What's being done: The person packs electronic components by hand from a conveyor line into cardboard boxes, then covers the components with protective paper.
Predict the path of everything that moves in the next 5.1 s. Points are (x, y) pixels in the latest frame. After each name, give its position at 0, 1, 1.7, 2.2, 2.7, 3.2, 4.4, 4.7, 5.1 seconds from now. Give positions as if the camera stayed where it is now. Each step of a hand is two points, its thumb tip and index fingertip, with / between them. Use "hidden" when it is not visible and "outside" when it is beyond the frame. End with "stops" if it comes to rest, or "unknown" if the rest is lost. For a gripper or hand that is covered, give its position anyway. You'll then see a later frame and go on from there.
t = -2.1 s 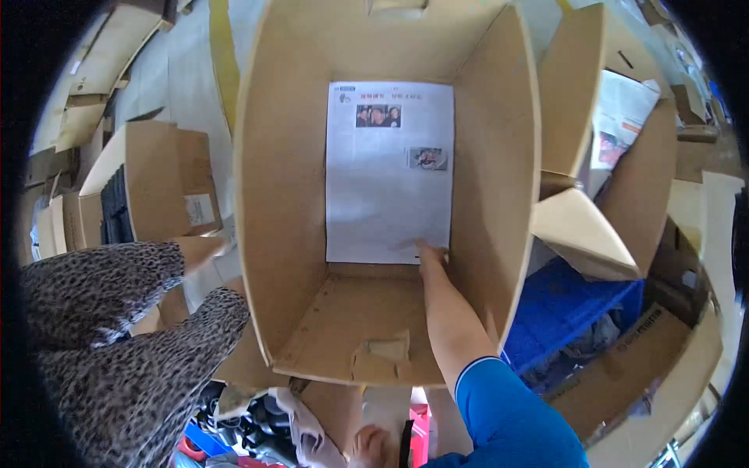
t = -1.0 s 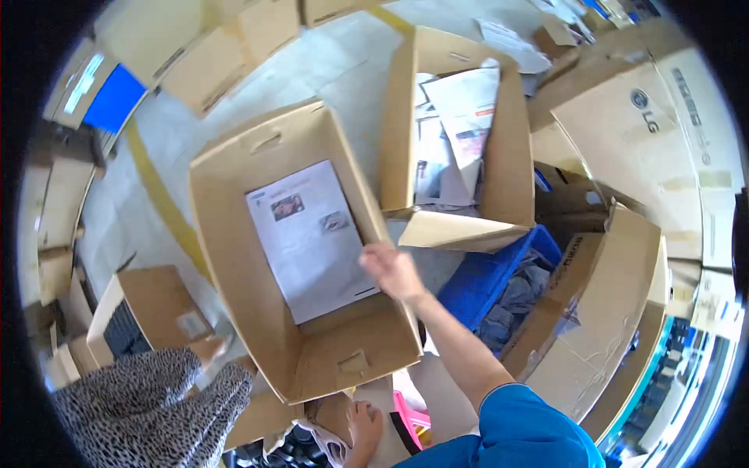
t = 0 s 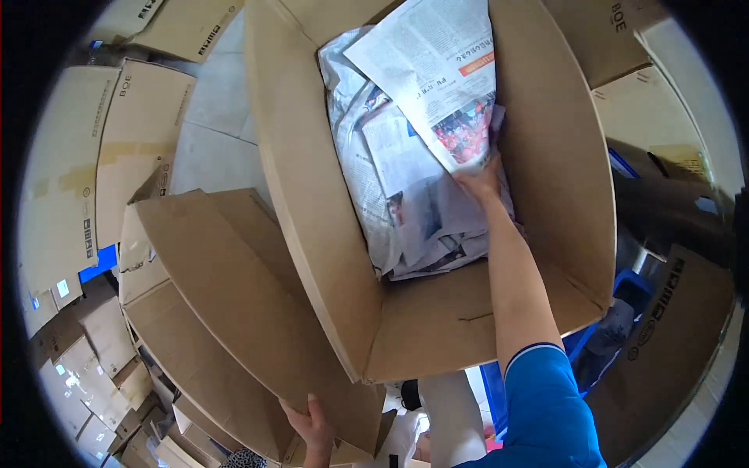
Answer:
large newspaper sheet with dense text: (439, 76) hidden (670, 424) hidden hidden (664, 385) (667, 420) stops
newspaper sheet with calligraphy: (415, 175) (420, 365) (230, 413) outside outside outside hidden hidden outside
crumpled newspaper sheets: (439, 228) (448, 376) (344, 397) (387, 426) (398, 431) (396, 429) hidden hidden (357, 393)
left hand: (306, 396)/(285, 383) outside outside outside outside outside unknown

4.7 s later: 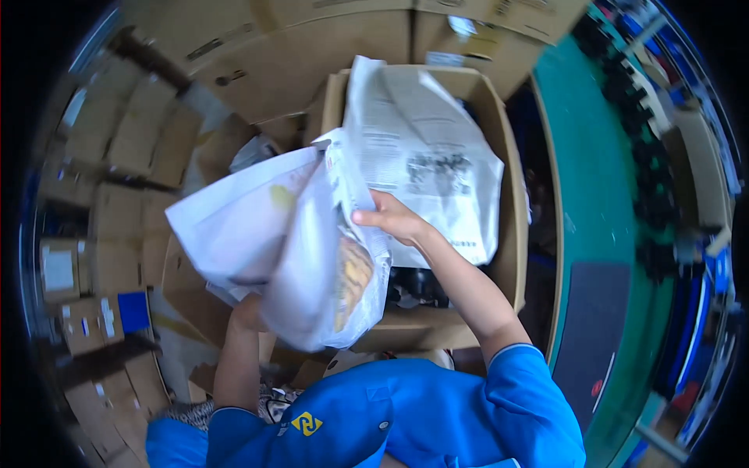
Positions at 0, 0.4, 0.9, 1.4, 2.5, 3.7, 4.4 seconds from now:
large newspaper sheet with dense text: (424, 164) (424, 164) (424, 164) (424, 164) (419, 115) (410, 129) (419, 126)
newspaper sheet with calligraphy: (293, 240) (401, 197) (430, 255) (451, 258) (434, 232) (434, 232) (428, 227)
left hand: (283, 313)/(295, 273) (290, 269)/(312, 254) (406, 278)/(397, 234) (391, 270)/(353, 249) (392, 157)/(378, 131) (384, 126)/(377, 105) (393, 235)/(379, 190)
right hand: (353, 214)/(343, 195) (515, 181)/(511, 171) (506, 220)/(503, 221) (492, 298)/(480, 281) (469, 118)/(474, 98) (435, 115)/(447, 96) (485, 255)/(470, 214)

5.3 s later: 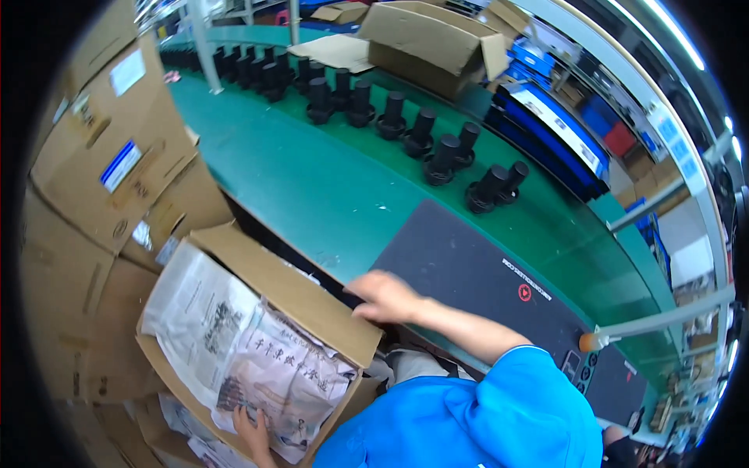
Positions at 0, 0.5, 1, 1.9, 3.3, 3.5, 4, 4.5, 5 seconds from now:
newspaper sheet with calligraphy: (287, 384) (258, 382) stops
black cylindrical component: (485, 190) (485, 190) (484, 202) (509, 228) (289, 360) (289, 352) (296, 364) stops
black cylindrical component: (509, 184) (509, 184) (509, 208) (507, 246) (326, 393) (326, 386) stops
black cylindrical component: (441, 160) (441, 160) (446, 178) (358, 229) (287, 438) (291, 419) stops
black cylindrical component: (465, 145) (465, 145) (469, 156) (323, 182) (259, 419) (266, 395) (266, 395) hidden hidden
black cylindrical component: (419, 135) (419, 135) (419, 135) (419, 135) (419, 135) (419, 135) (419, 135) (455, 145) (449, 137)
black cylindrical component: (392, 116) (392, 116) (392, 116) (392, 116) (392, 116) (392, 116) (392, 116) (392, 116) (429, 143)
black cylindrical component: (360, 103) (360, 103) (360, 103) (360, 103) (360, 103) (360, 103) (360, 103) (360, 103) (402, 126)
left hand: (259, 415)/(241, 406) (418, 200)/(406, 162) (477, 156)/(473, 130) (311, 212)/(278, 201) (273, 445)/(257, 443) (300, 421)/(264, 418) (264, 413)/(240, 398) (394, 140)/(381, 105) (436, 148)/(437, 127)
right hand: (358, 316)/(350, 290) (501, 195)/(505, 159) (486, 209)/(481, 184) (514, 240)/(533, 227) (298, 416)/(278, 419) (310, 375)/(296, 378) (441, 151)/(457, 124) (451, 123)/(472, 113) (443, 146)/(446, 121)

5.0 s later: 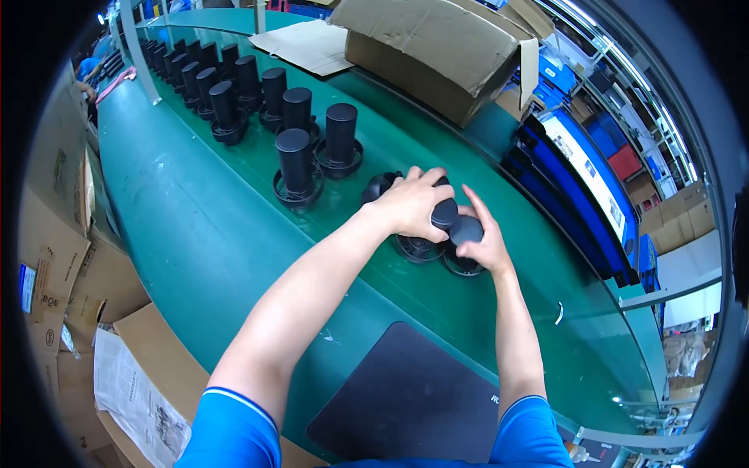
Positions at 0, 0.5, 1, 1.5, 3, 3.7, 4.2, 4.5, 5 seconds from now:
black cylindrical component: (465, 246) (468, 264) (215, 433) (205, 455) hidden hidden (214, 467) (214, 467) hidden
black cylindrical component: (426, 230) (311, 311) outside outside hidden hidden hidden hidden hidden
black cylindrical component: (384, 193) (267, 401) outside outside outside outside outside hidden hidden
black cylindrical component: (339, 140) hidden hidden hidden (451, 197) (405, 270) (205, 378) (186, 408) (187, 435)
black cylindrical component: (297, 117) hidden hidden hidden (397, 166) (163, 293) (165, 423) (171, 420) (172, 427)
black cylindrical component: (296, 170) hidden hidden hidden (355, 211) (197, 380) (191, 439) (198, 432) (190, 462)
left hand: (437, 239)/(444, 197) (294, 324)/(272, 291) outside outside (404, 174)/(389, 120) (135, 344)/(102, 303) (161, 439)/(152, 435) (185, 445)/(173, 441) outside
right hand: (449, 243)/(460, 188) (445, 239)/(443, 194) (192, 381)/(187, 352) (198, 438)/(200, 425) (437, 175)/(456, 143) (363, 308)/(360, 224) (178, 401)/(180, 371) (166, 421)/(170, 407) outside/(180, 462)

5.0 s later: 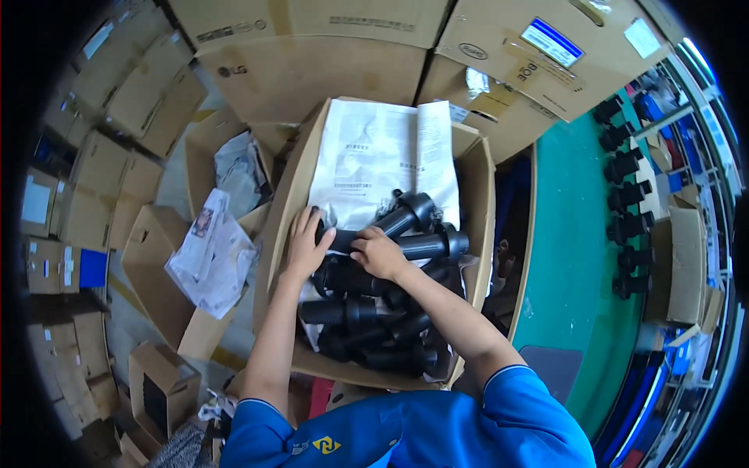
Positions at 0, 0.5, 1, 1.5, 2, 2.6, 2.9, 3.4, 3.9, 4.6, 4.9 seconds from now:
large newspaper sheet with dense text: (384, 164) (400, 175) (396, 156) stops
black cylindrical component: hidden hidden hidden (638, 247) (626, 258) (545, 174) (435, 191) (457, 188) (454, 184) (449, 179) (449, 179)
black cylindrical component: hidden hidden hidden (634, 297) (629, 299) (624, 298) (617, 296) (617, 288) (463, 207) (335, 189) (312, 192)
black cylindrical component: hidden hidden hidden (646, 272) (635, 274) (630, 264) (623, 255) (634, 258) (468, 158) (419, 162) (400, 164)
left hand: (327, 231)/(319, 214) (340, 247)/(335, 229) (356, 225)/(359, 196) (458, 173)/(459, 160) (638, 266)/(652, 254) (548, 161)/(538, 146) (410, 167)/(404, 165) (440, 189)/(440, 177) (328, 197)/(322, 186) (332, 165)/(320, 147) (308, 179)/(299, 168)
right hand: (356, 252)/(354, 233) (452, 190)/(462, 171) (443, 211)/(445, 210) (636, 270)/(657, 268) (634, 283)/(652, 263) (635, 284)/(646, 259) (621, 278)/(630, 250) (619, 273)/(624, 249) (487, 177)/(494, 147) (620, 245)/(637, 243) (639, 247)/(654, 243)

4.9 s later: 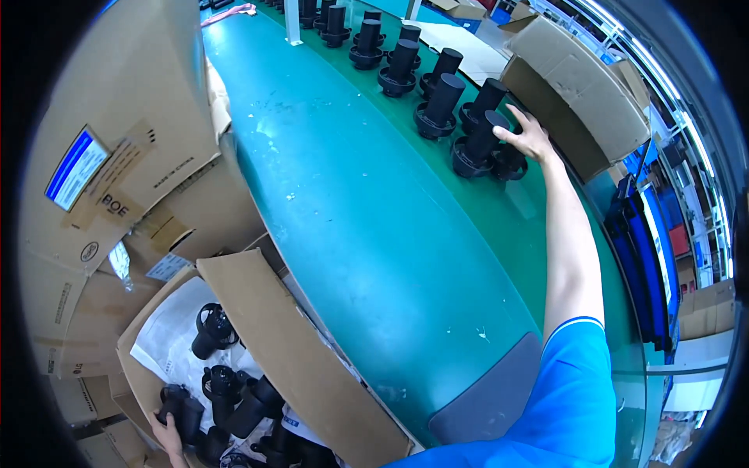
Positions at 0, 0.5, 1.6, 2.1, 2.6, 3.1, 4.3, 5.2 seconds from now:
black cylindrical component: (179, 409) (185, 435) (192, 422) (183, 440) hidden hidden hidden hidden
black cylindrical component: (480, 145) (461, 155) (489, 168) (283, 347) (184, 374) hidden (176, 448) hidden
black cylindrical component: (509, 161) (509, 161) (509, 161) (509, 161) (509, 161) (561, 181) (487, 272) (120, 411)
black cylindrical component: (439, 106) (439, 106) (439, 106) (439, 106) (439, 106) (439, 106) (188, 386) hidden
black cylindrical component: (482, 105) (482, 105) (482, 105) (482, 105) (482, 105) (482, 105) (538, 333) (148, 344)
left hand: (164, 414)/(154, 409) (208, 428)/(198, 415) (199, 416)/(187, 411) (199, 414)/(187, 406) (198, 395)/(179, 381) (320, 228)/(312, 192) (193, 390)/(176, 381) (176, 422)/(172, 417)
right hand: (490, 135)/(506, 105) (459, 156)/(470, 125) (500, 160)/(511, 146) (318, 352)/(301, 313) (396, 242)/(414, 218) (539, 178)/(542, 176) (568, 269)/(538, 250) (145, 359)/(152, 341)

